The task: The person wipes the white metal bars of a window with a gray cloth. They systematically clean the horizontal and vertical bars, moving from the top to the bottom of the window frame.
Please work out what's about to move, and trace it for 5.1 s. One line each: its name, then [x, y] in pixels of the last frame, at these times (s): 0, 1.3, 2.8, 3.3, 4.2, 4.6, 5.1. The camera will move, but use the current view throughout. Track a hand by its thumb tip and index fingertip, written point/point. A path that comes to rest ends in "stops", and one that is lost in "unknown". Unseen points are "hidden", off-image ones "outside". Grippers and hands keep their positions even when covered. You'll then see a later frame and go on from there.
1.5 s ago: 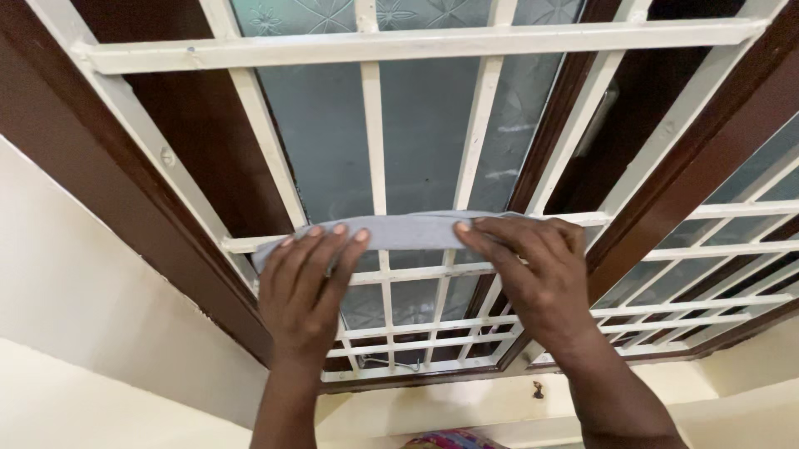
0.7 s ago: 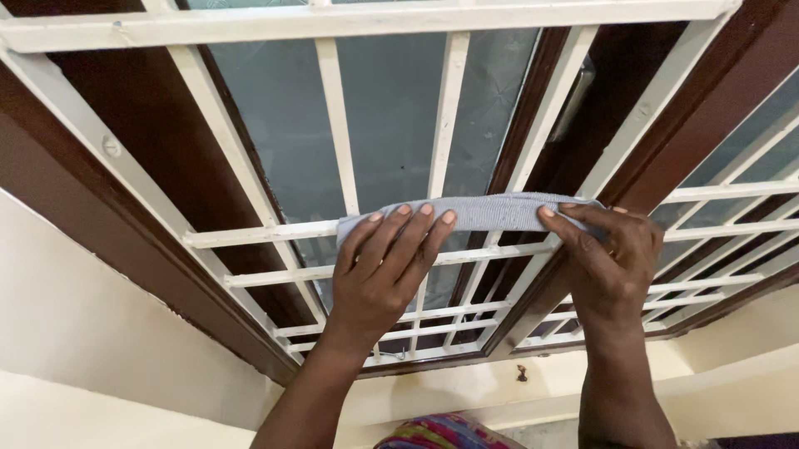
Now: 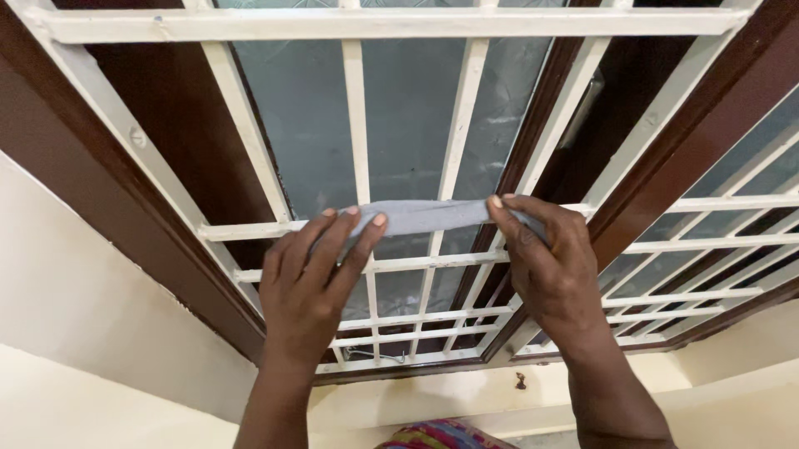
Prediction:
gray cloth: [422, 217] [359, 224] [417, 308] [446, 344] [470, 351] [511, 363] [530, 364]
left hand: [350, 249]/[376, 218] [275, 245]/[300, 223] [353, 324]/[362, 300] [433, 355]/[430, 330] [451, 359]/[437, 374] [485, 344]/[479, 355] [507, 340]/[503, 329]
right hand: [506, 231]/[489, 209] [455, 248]/[420, 224] [457, 320]/[475, 282] [445, 366]/[465, 298] [444, 379]/[488, 310] [554, 354]/[536, 313] [562, 357]/[567, 353]

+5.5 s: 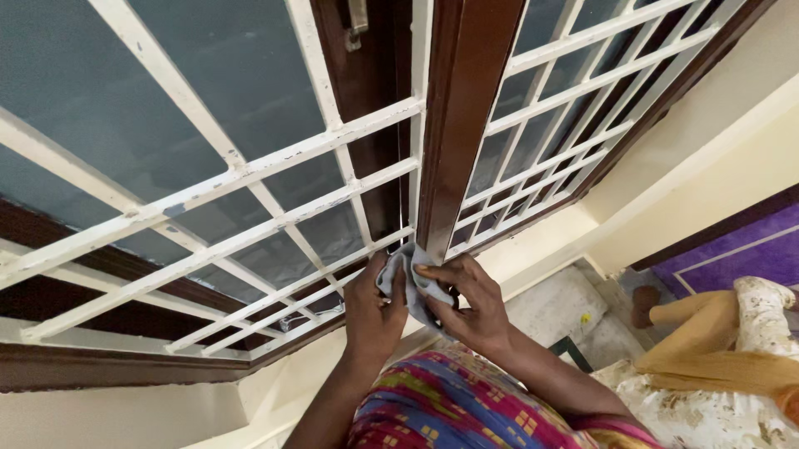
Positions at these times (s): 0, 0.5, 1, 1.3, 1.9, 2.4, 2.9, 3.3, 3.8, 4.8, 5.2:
gray cloth: [413, 282] [399, 264] [398, 289] [446, 294] [447, 307] [425, 298] [434, 299] [427, 299] [432, 303] [445, 228] [483, 53]
left hand: [402, 267]/[398, 258] [419, 286]/[394, 255] [352, 255]/[356, 256] [368, 269]/[379, 227] [440, 329]/[439, 263] [410, 293]/[416, 254] [410, 301]/[433, 255] [414, 294]/[422, 254] [421, 299]/[441, 255] [420, 191]/[447, 154] [445, 229]/[420, 152]
right hand: [430, 294]/[429, 266] [418, 308]/[428, 261] [434, 330]/[427, 316] [476, 319]/[464, 312] [453, 324]/[445, 315] [428, 313]/[450, 262] [430, 313]/[445, 243] [425, 319]/[436, 242] [425, 341]/[415, 307] [413, 265]/[436, 232] [438, 146]/[466, 93]

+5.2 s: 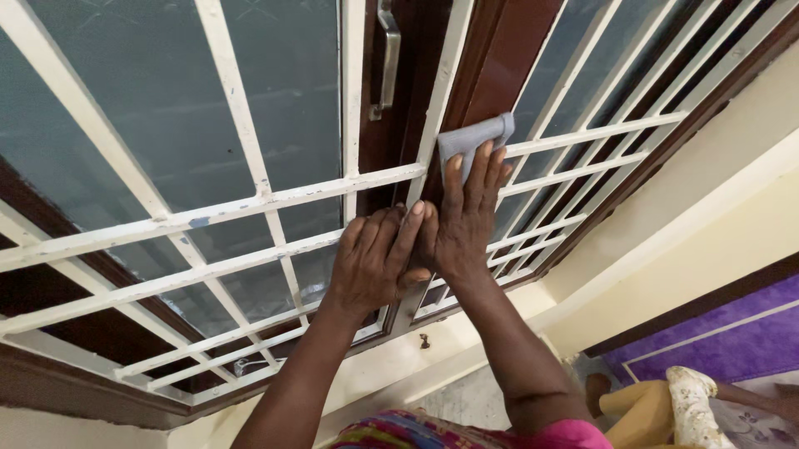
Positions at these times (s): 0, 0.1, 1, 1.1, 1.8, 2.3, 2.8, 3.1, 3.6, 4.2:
gray cloth: [474, 140] [446, 190] [428, 278] [422, 289] [422, 289] [460, 174] [432, 281] [477, 153] [453, 210] [435, 253]
left hand: [430, 274]/[416, 206] [432, 274]/[418, 206] [437, 263]/[425, 202] [438, 261]/[423, 204] [439, 259]/[431, 206] [439, 266]/[431, 209] stops
right hand: [429, 206]/[458, 166] [407, 237]/[434, 204] [383, 308]/[402, 279] [381, 321]/[396, 289] [379, 320]/[399, 290] [410, 222]/[445, 191] [382, 314]/[403, 282] [428, 207]/[462, 174] [379, 317]/[396, 280] [379, 284]/[413, 247]

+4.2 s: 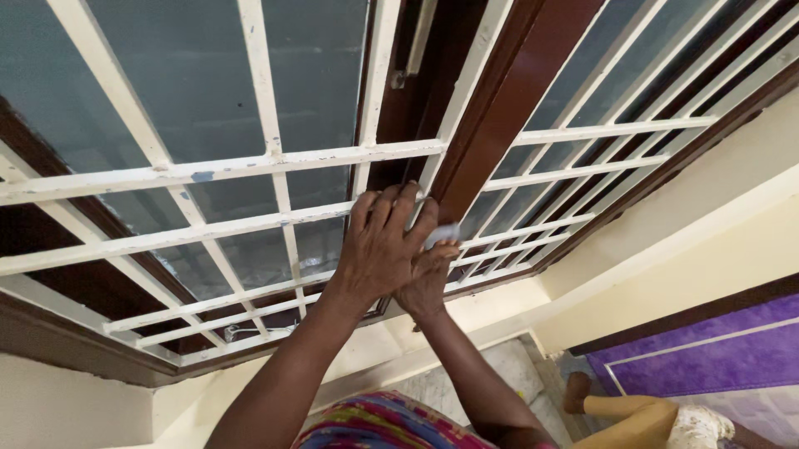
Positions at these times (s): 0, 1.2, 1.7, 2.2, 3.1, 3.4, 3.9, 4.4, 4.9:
gray cloth: [442, 236] [484, 153] [431, 261] [466, 199] [454, 216] [432, 265] [478, 170] [424, 262] [462, 192]
left hand: [453, 251]/[433, 199] [477, 224]/[488, 170] [431, 301]/[446, 257] [460, 256]/[473, 207] [448, 272]/[457, 225] [427, 312]/[440, 266] [474, 241]/[484, 180] [421, 310]/[434, 268] [462, 264]/[463, 197]
right hand: [381, 262]/[420, 226] [406, 222]/[463, 186] [384, 303]/[403, 262] [390, 248]/[428, 208] [393, 259]/[421, 229] [380, 298]/[406, 266] [407, 224]/[456, 192] [382, 298]/[400, 264] [402, 229]/[436, 200]

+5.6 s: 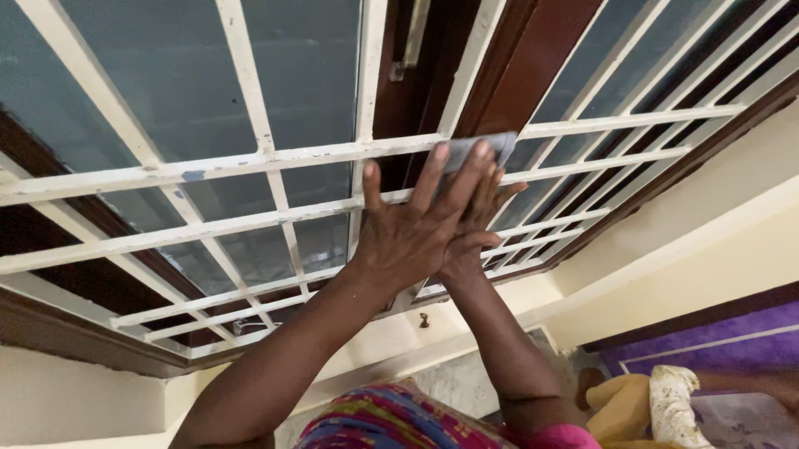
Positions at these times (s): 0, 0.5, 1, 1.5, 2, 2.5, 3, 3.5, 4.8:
gray cloth: [478, 152] [442, 236] [523, 178] [560, 167] [575, 164] [506, 174] [672, 161] [522, 178] [727, 111]
left hand: [487, 246]/[482, 172] [462, 291]/[459, 238] [500, 198]/[498, 172] [492, 188]/[505, 161] [499, 182]/[494, 163] [500, 183]/[503, 157] [499, 182]/[489, 173] [498, 184]/[492, 168] [523, 136]/[515, 116]
right hand: [405, 211]/[451, 174] [408, 261]/[429, 236] [528, 199]/[521, 193] [555, 175]/[558, 170] [579, 181]/[582, 179] [502, 205]/[512, 188] [679, 168]/[684, 155] [514, 195]/[515, 190] [722, 121]/[729, 110]

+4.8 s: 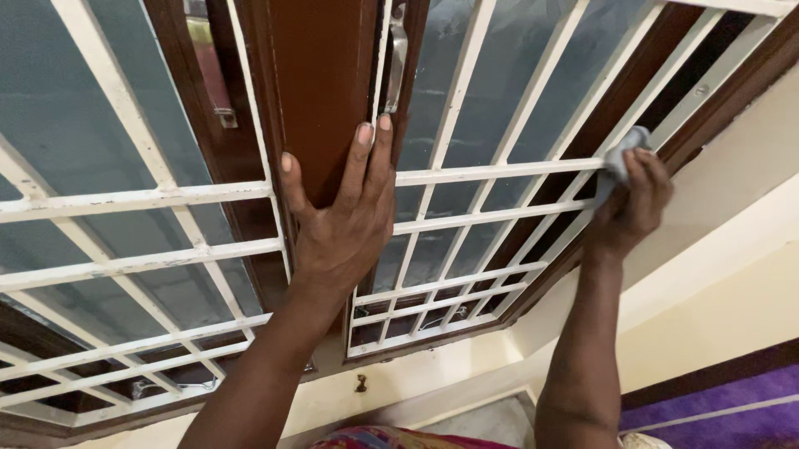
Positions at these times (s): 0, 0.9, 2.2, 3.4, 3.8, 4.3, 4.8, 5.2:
gray cloth: [622, 160] [613, 158] [471, 175] [586, 206] [421, 221] [595, 207] [418, 166] [623, 163]
left hand: [379, 182]/[369, 162] [388, 184]/[383, 139] [384, 189]/[383, 151] [429, 245]/[362, 221] [428, 250]/[392, 200] [415, 232]/[390, 198] [389, 212]/[391, 173] [388, 206]/[396, 171]
right hand: [620, 170]/[623, 159] [609, 168]/[613, 156] [460, 191]/[461, 190] [582, 217]/[583, 205] [421, 246]/[413, 244] [599, 218]/[597, 202] [419, 196]/[409, 189] [623, 167]/[624, 160]

